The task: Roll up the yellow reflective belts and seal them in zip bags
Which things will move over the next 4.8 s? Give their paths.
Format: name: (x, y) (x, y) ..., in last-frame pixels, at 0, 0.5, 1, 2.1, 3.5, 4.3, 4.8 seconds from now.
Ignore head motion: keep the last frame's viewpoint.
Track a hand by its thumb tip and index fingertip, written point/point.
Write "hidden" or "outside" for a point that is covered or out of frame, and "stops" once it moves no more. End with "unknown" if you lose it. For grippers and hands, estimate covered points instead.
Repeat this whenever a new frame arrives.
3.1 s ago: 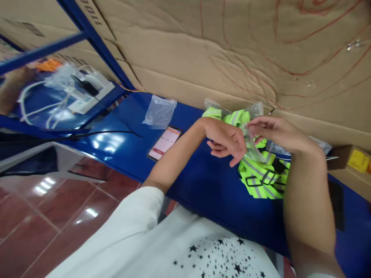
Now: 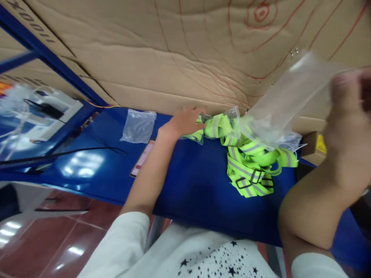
yellow reflective belt: (195, 130) (194, 129) (197, 123) (221, 155) (227, 111) (222, 155) (216, 158)
clear zip bag: hidden hidden (301, 120) (274, 125) stops
clear zip bag: (196, 130) (195, 126) (199, 120) (219, 153) (222, 93) (212, 158) (209, 161)
left hand: (204, 126)/(203, 114) (200, 139)/(200, 115) (196, 131)/(204, 114) (222, 144)/(216, 143) (192, 78)/(186, 97) (224, 139)/(219, 139) (221, 149)/(215, 146)

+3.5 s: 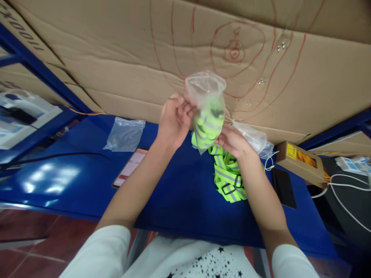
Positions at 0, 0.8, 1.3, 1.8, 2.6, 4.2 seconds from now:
yellow reflective belt: (209, 124) (207, 161) (203, 166) (215, 164) (207, 162) (207, 162)
clear zip bag: (207, 108) (200, 165) (197, 168) (215, 164) (254, 132) (251, 139)
clear zip bag: (215, 132) (215, 132) (215, 132) (215, 132) hidden (187, 135)
left hand: (181, 96)/(176, 110) (210, 147)/(206, 147) (208, 156)/(203, 154) (220, 150)/(216, 150) unknown
right hand: (212, 125)/(211, 129) (217, 147)/(217, 150) (213, 163)/(211, 157) (217, 160)/(226, 152) (270, 115)/(266, 112) (200, 134)/(203, 136)

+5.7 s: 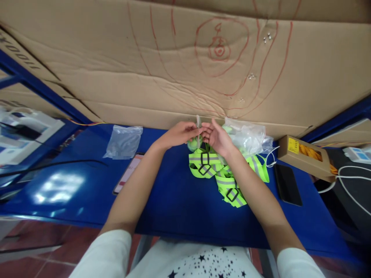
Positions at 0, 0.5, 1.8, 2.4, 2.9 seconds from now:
yellow reflective belt with black buckle: (195, 142) (195, 146) (204, 111) (202, 134) (202, 136)
clear zip bag: (197, 134) (198, 139) (190, 100) (199, 128) (218, 129)
left hand: (205, 132)/(198, 137) (204, 140)/(202, 142) (167, 98)/(176, 106) (194, 130)/(195, 112) (212, 149)/(207, 105)
right hand: (208, 118)/(202, 127) (197, 128)/(200, 132) (215, 110)/(206, 118) (204, 123)/(206, 120) (228, 117)/(227, 114)

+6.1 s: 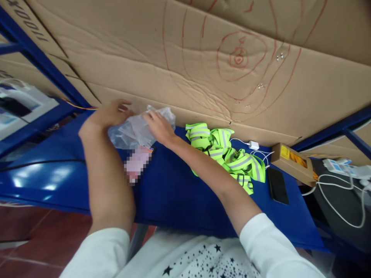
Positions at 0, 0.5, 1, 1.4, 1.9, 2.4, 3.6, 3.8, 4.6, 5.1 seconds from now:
yellow reflective belt with black buckle: (200, 136) (200, 136) (200, 136) (200, 136) (200, 136) (200, 136) (200, 136) (200, 136) (200, 137) (211, 127)
yellow reflective belt: (210, 158) (210, 158) (210, 158) (210, 158) (210, 158) (209, 164) (226, 167) (219, 173) (223, 169) (223, 169)
yellow reflective belt: (242, 183) (242, 183) (242, 183) (242, 183) (242, 183) (232, 179) (248, 146) stops
clear zip bag: (142, 130) (158, 128) (144, 129) (128, 127) (132, 128) (135, 130) stops
clear zip bag: (142, 130) (158, 128) (144, 129) (128, 127) (132, 128) (135, 130) stops
clear zip bag: (145, 128) (159, 126) (155, 128) (141, 125) (154, 132) stops
clear zip bag: (139, 133) (154, 132) (134, 131) (118, 130) (120, 131) (124, 132) stops
left hand: (136, 114)/(134, 106) (162, 127)/(157, 121) (171, 134)/(171, 121) (158, 132)/(156, 122) (177, 132)/(177, 121) (201, 175)/(218, 149) (222, 177)/(228, 158) (219, 160)/(220, 159) (201, 148)/(203, 132) (205, 119)/(209, 115)
right hand: (149, 124)/(141, 121) (180, 115)/(172, 115) (220, 145)/(218, 131) (231, 137)/(230, 126) (252, 148)/(251, 136) (231, 191)/(228, 170) (234, 172)/(232, 160) (219, 185)/(220, 161) (212, 183)/(212, 172) (217, 173)/(215, 160)

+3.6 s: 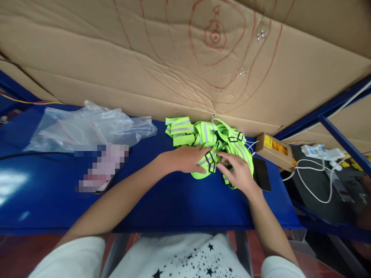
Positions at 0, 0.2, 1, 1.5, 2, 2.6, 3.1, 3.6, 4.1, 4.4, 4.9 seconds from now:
yellow reflective belt with black buckle: (182, 131) (182, 131) (182, 131) (189, 119) (198, 119) (209, 129) (221, 121) (251, 139) (213, 160) (208, 172) (213, 171)
yellow reflective belt: (206, 164) (197, 172) (198, 169) stops
left hand: (206, 173)/(212, 152) (201, 155)/(203, 153) (184, 143)/(185, 125) (179, 110)/(187, 106) (197, 110)/(203, 110) (203, 120)/(214, 121) (204, 110)/(204, 114) (218, 136)/(213, 109) (209, 120)/(202, 112) (208, 124)/(206, 124) (205, 124)/(212, 110)
right hand: (218, 166)/(216, 154) (203, 181)/(203, 156) (196, 179)/(196, 167) (200, 169)/(197, 156) (215, 128)/(211, 127) (205, 146)/(209, 130) (229, 122)/(237, 116) (241, 123)/(246, 91) (221, 131)/(216, 118) (207, 141)/(202, 116) (213, 119)/(217, 121)

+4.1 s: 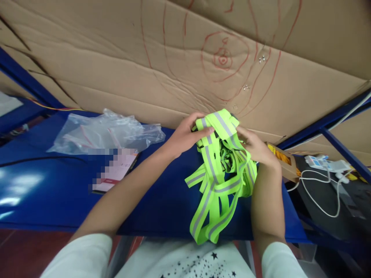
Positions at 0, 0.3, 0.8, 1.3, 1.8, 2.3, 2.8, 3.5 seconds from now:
yellow reflective belt with black buckle: (219, 166) (215, 177) (220, 176) (216, 177) (216, 173) (221, 174) (221, 176) (219, 177)
left hand: (218, 129)/(211, 122) (215, 132)/(213, 132) (214, 133)/(219, 120) (216, 139)/(214, 131) (209, 120)/(212, 128) (209, 141)/(210, 118) (217, 147)/(223, 129) (215, 148)/(218, 138)
right hand: (228, 139)/(222, 127) (214, 148)/(210, 125) (220, 128)/(223, 130) (228, 122)/(227, 120) (211, 149)/(212, 123) (226, 148)/(231, 118) (219, 150)/(221, 121) (217, 151)/(215, 129)

